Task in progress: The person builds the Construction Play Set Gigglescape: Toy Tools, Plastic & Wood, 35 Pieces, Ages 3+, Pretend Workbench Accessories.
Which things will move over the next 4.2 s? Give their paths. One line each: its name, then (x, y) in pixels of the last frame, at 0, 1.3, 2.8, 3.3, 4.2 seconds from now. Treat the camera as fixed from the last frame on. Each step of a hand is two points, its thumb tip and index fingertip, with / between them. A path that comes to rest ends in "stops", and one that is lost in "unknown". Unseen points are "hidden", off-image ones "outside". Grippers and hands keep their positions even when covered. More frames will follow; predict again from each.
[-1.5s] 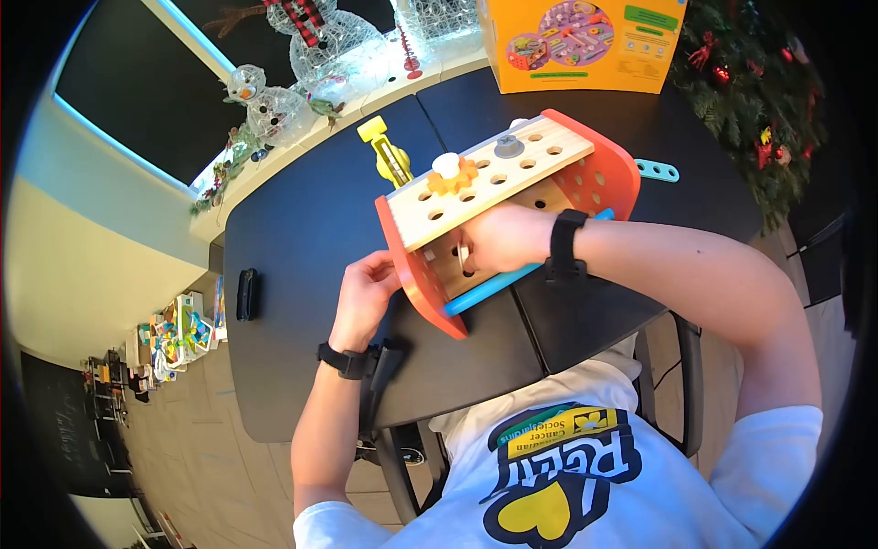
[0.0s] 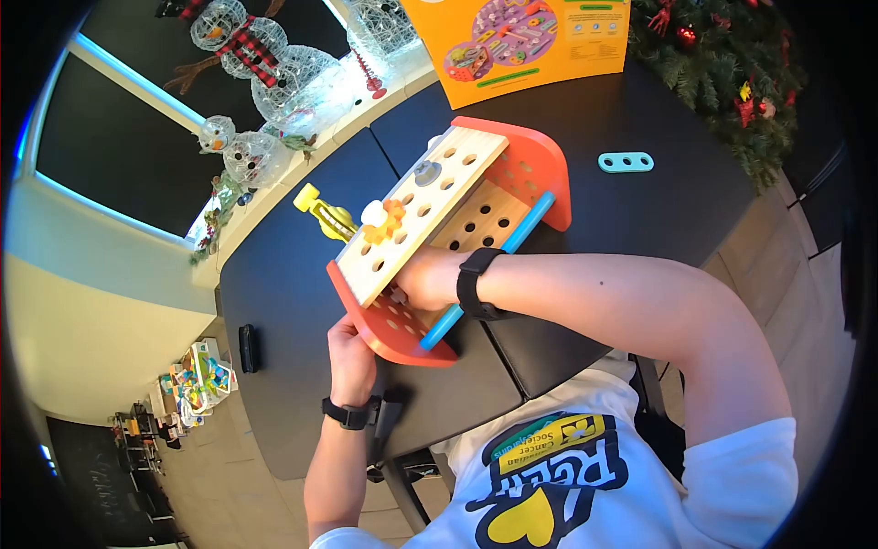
right hand: (384, 284)/(378, 281) (364, 265)/(360, 283) (368, 286)/(375, 293) (374, 293)/(376, 290) (372, 302)/(375, 297)

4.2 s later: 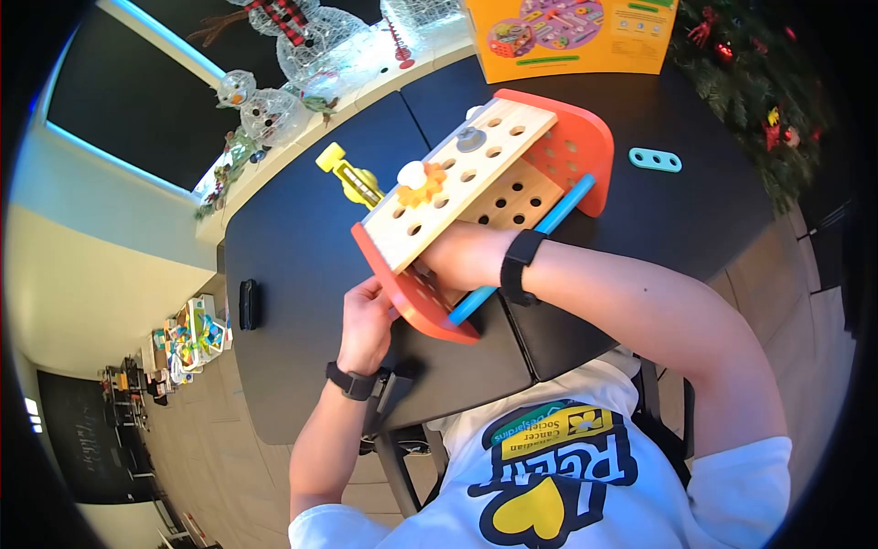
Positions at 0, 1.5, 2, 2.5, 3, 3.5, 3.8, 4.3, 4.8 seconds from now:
wooden toy workbench with red sides: (480, 203) (484, 201) (481, 197) (465, 205) (454, 162) (481, 185) (466, 188) stops
light blue three-hole strip: (656, 159) (656, 159) (656, 159) (656, 159) (656, 159) (656, 159) (662, 167) (470, 408) (332, 258)
left hand: (397, 277)/(408, 271) (401, 282)/(406, 270) (394, 271)/(407, 267) (378, 235)/(396, 239) (402, 255)/(355, 189) (400, 270)/(375, 219) (382, 274)/(369, 254) (457, 284)/(452, 253) (352, 197)/(354, 198)
right hand: (395, 266)/(397, 262) (403, 253)/(402, 249) (460, 272)/(457, 260) (546, 96)/(534, 132) (578, 184)/(567, 118) (638, 196)/(615, 144) (660, 174)/(652, 155) (557, 284)/(555, 254) (446, 250)/(435, 220)

